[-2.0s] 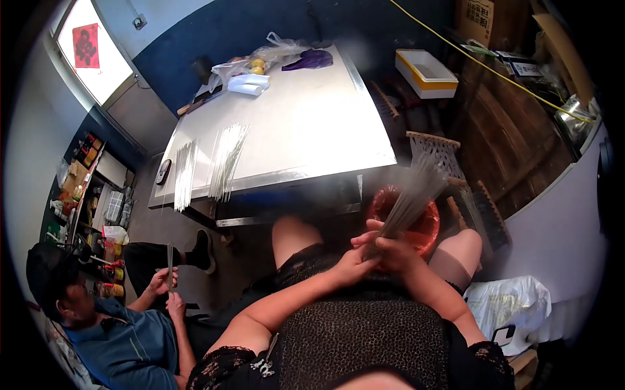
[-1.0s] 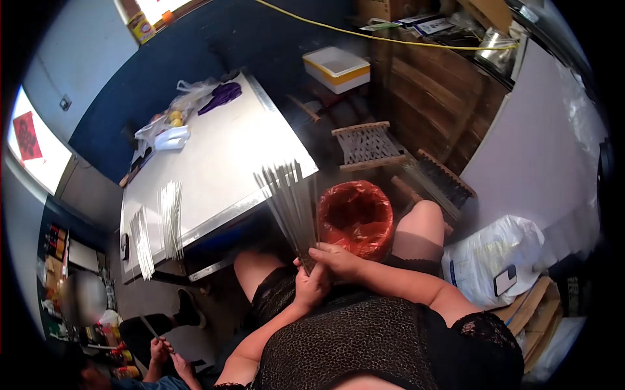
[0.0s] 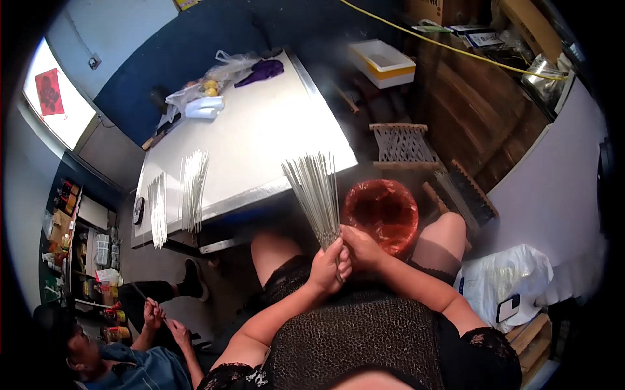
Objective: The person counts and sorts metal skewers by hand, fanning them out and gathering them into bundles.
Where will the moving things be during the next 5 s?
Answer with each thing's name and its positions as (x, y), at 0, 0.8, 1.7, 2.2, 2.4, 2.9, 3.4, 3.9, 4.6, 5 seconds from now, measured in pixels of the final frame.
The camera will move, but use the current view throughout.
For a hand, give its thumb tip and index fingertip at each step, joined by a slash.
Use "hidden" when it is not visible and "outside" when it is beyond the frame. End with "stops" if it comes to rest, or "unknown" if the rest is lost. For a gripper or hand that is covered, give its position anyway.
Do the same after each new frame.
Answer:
bundle of metal skewers: (320, 207) (320, 204) (330, 212) (318, 214) (320, 213) (341, 202) (321, 210) (315, 205) (368, 147) (368, 114)
left hand: (338, 241)/(343, 245) (335, 240)/(342, 242) (369, 274)/(372, 261) (360, 265)/(366, 258) (367, 275)/(362, 255) (357, 258)/(355, 256) (336, 232)/(338, 234) (327, 228)/(329, 231) (376, 213)/(376, 210) (367, 175)/(363, 156)
right hand: (346, 228)/(333, 236) (352, 229)/(336, 234) (324, 243)/(319, 236) (318, 254)/(320, 250) (317, 253)/(318, 251) (331, 229)/(329, 224) (337, 224)/(333, 225) (332, 218)/(327, 220) (352, 197)/(341, 195) (343, 166)/(341, 161)

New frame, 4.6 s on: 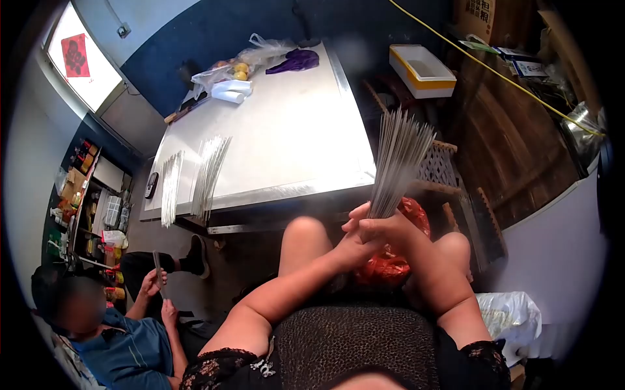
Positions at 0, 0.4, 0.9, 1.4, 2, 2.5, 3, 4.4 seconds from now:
bundle of metal skewers: (393, 172) (400, 137) (363, 111) (341, 100) (339, 101) (340, 100) (328, 99) (318, 174)
left hand: (386, 241)/(387, 237) (385, 199)/(385, 179) (360, 159)/(359, 146) (359, 156)/(356, 143) (358, 156)/(354, 143) (356, 159)/(350, 144) (356, 152)/(351, 138) (331, 206)/(333, 208)
right hand: (364, 224)/(354, 217) (361, 190)/(361, 184) (333, 150)/(332, 147) (324, 141)/(326, 142) (324, 142)/(326, 142) (323, 143)/(326, 142) (324, 141)/(328, 138) (345, 229)/(339, 227)

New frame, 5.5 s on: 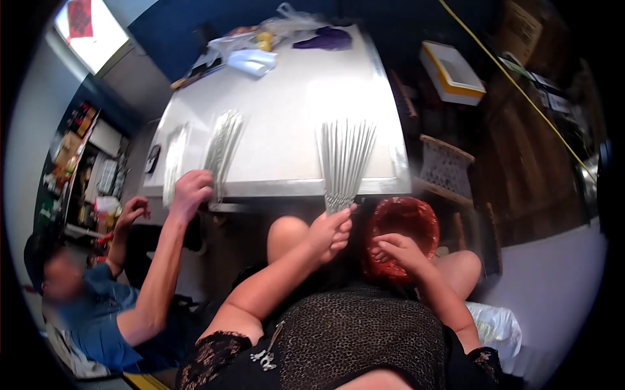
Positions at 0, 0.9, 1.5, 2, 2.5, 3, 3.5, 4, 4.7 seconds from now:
bundle of metal skewers: (343, 174) (362, 191) (357, 196) (351, 197) (347, 194) (345, 194) (395, 207) (426, 129) (377, 168)
left hand: (348, 211)/(355, 209) (366, 234)/(366, 239) (365, 231)/(371, 231) (365, 232)/(370, 230) (362, 234)/(366, 234) (358, 233)/(364, 232) (376, 256)/(376, 257) (397, 201)/(401, 189) (394, 245)/(394, 237)
right hand: (382, 244)/(374, 241) (374, 230)/(366, 224) (374, 223)/(366, 222) (370, 220)/(362, 220) (363, 220)/(360, 222) (366, 218)/(361, 222) (386, 222)/(370, 203) (378, 152)/(375, 150) (360, 193)/(361, 195)

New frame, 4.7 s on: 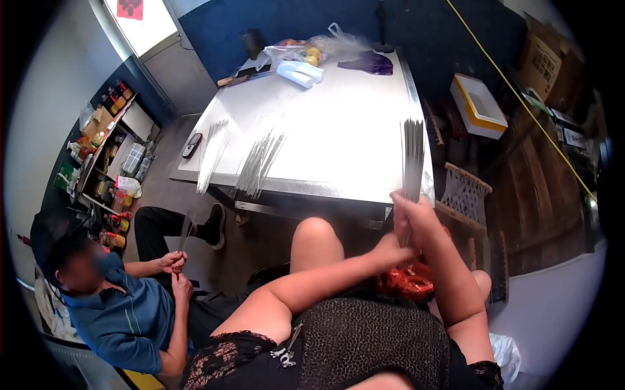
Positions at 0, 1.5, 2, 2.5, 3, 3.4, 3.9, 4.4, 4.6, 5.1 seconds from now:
bundle of metal skewers: (411, 177) (379, 202) (380, 200) (433, 136) (424, 138) (402, 188) (381, 197) (380, 198) stops
left hand: (418, 249)/(418, 243) (388, 241)/(391, 238) (386, 236)/(388, 240) (413, 207)/(413, 208) (413, 203)/(416, 189) (393, 243)/(393, 244) (389, 230)/(391, 232) stops
right hand: (396, 196)/(396, 199) (388, 222)/(383, 227) (385, 222)/(380, 227) (408, 163)/(403, 154) (403, 165)/(400, 160) (417, 236)/(409, 228) (407, 229)/(401, 224) (387, 221)/(385, 225) (389, 220)/(387, 226) (394, 224)/(386, 229)

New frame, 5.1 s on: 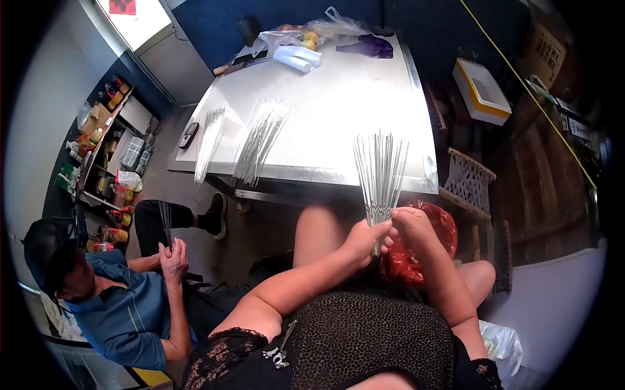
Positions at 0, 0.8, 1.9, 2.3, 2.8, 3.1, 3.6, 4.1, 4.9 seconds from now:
bundle of metal skewers: (379, 187) (364, 177) (364, 180) (376, 184) (377, 184) (375, 176) (367, 178) (366, 169) (366, 172)
left hand: (389, 221)/(393, 221) (376, 213)/(381, 211) (379, 218)/(383, 216) (386, 226)/(389, 225) (383, 225)/(389, 225) (382, 217)/(386, 217) (377, 212)/(384, 212) (378, 204)/(384, 203) (380, 205)/(386, 206)
right hand: (396, 212)/(388, 217) (383, 199)/(379, 206) (381, 206)/(381, 209) (376, 211)/(372, 215) (375, 214)/(374, 218) (373, 202)/(372, 211) (378, 200)/(374, 207) (381, 194)/(376, 199) (385, 193)/(381, 197)

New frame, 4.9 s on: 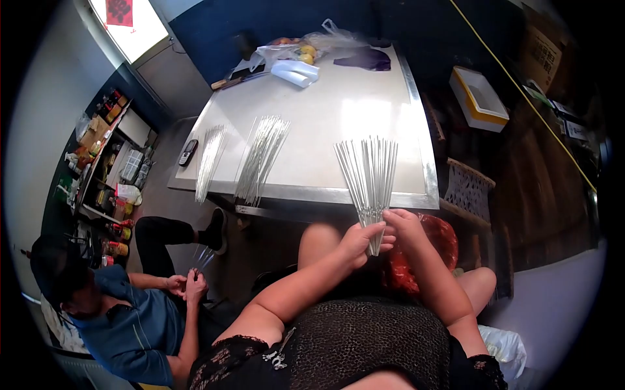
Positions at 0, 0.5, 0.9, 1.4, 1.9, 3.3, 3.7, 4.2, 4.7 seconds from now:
bundle of metal skewers: (368, 190) (369, 189) (369, 189) (374, 193) (371, 198) (374, 201) (373, 205) (373, 205) (374, 189)
right hand: (387, 210)/(383, 214) (386, 211)/(383, 215) (387, 212)/(384, 215) (392, 213)/(387, 215) (388, 214)/(384, 217) (382, 215)/(380, 219) (383, 217)/(382, 221) (383, 216)/(380, 219) (401, 250)/(393, 252)

